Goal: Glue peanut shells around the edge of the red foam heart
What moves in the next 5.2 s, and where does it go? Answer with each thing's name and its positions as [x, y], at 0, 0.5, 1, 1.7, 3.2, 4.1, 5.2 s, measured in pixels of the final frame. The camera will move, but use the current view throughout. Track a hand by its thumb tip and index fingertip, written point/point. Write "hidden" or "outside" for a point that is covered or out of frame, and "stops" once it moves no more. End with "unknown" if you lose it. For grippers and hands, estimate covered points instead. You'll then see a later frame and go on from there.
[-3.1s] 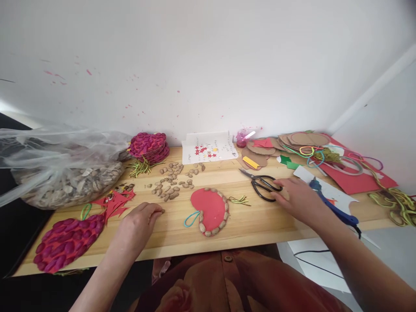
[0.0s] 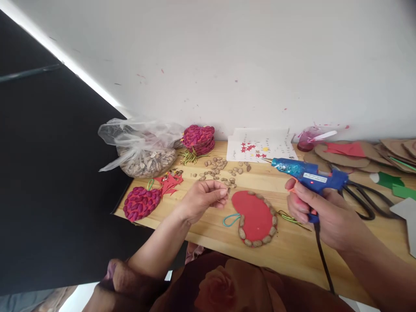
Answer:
blue hot glue gun: [312, 178] [310, 183] [299, 186] [296, 184] [297, 184] [296, 189] [295, 188]
peanut shell: [228, 192] [253, 171] [250, 172] [250, 174] [250, 174] [247, 171] [247, 171]
left hand: [228, 192]/[225, 193] [253, 171]/[249, 176] [251, 172]/[248, 176] [251, 174]/[248, 177] [250, 174]/[247, 176] stops
right hand: [294, 185]/[289, 190] [302, 190]/[287, 196] [288, 196]/[284, 209] [286, 193]/[282, 204] [285, 195]/[278, 199] [284, 201]/[286, 211] [284, 198]/[284, 205]

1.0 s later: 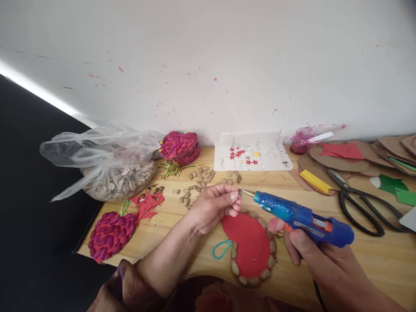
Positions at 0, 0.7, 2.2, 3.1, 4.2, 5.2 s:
blue hot glue gun: [304, 220] [301, 221] [300, 219] [299, 223] [298, 223] [281, 203]
peanut shell: [239, 192] [240, 195] [239, 195] [236, 192] [236, 192] [235, 209]
left hand: [240, 194]/[237, 195] [241, 197]/[238, 197] [239, 197]/[236, 196] [236, 194]/[234, 193] [236, 194]/[234, 195] [230, 210]/[232, 214]
right hand: [288, 228]/[284, 242] [287, 226]/[281, 238] [284, 226]/[276, 229] [284, 235]/[287, 246] [283, 230]/[283, 238] [267, 216]/[262, 215]

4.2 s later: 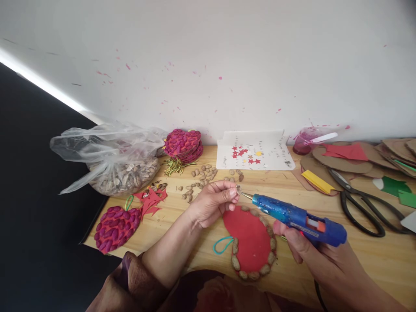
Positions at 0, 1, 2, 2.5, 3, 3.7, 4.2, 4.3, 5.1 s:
blue hot glue gun: [300, 220] [283, 202] [281, 204] stops
peanut shell: [239, 189] [236, 206] [238, 207] [238, 206] [237, 207] [238, 206] [238, 207] [237, 206] hidden
left hand: [239, 191]/[236, 192] [232, 207]/[233, 211] [232, 207]/[232, 212] [230, 206]/[233, 208] [228, 210]/[237, 206] [229, 208]/[237, 208] [228, 208]/[237, 208] [228, 208]/[237, 208] [230, 223]/[239, 206]
right hand: [285, 227]/[284, 235] [269, 213]/[264, 212] [266, 215]/[262, 214] [265, 216]/[262, 214] [264, 215]/[262, 213] [264, 214]/[261, 212] [262, 214]/[260, 212] [262, 215]/[261, 213] [264, 219]/[262, 213]

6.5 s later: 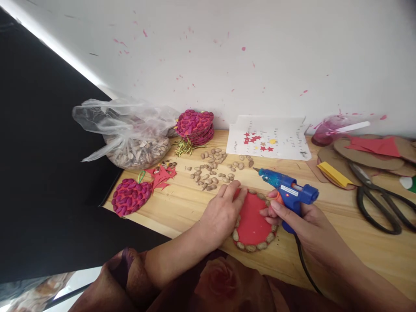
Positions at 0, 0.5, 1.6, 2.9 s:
blue hot glue gun: [289, 188] [288, 188] [298, 185] [312, 182]
left hand: [235, 203]/[246, 189] [232, 203]/[246, 190] [243, 225]/[237, 188] [233, 207]/[221, 220]
right hand: [271, 201]/[270, 198] [271, 200]/[269, 198] [281, 193]/[280, 189] [288, 191]/[289, 190]

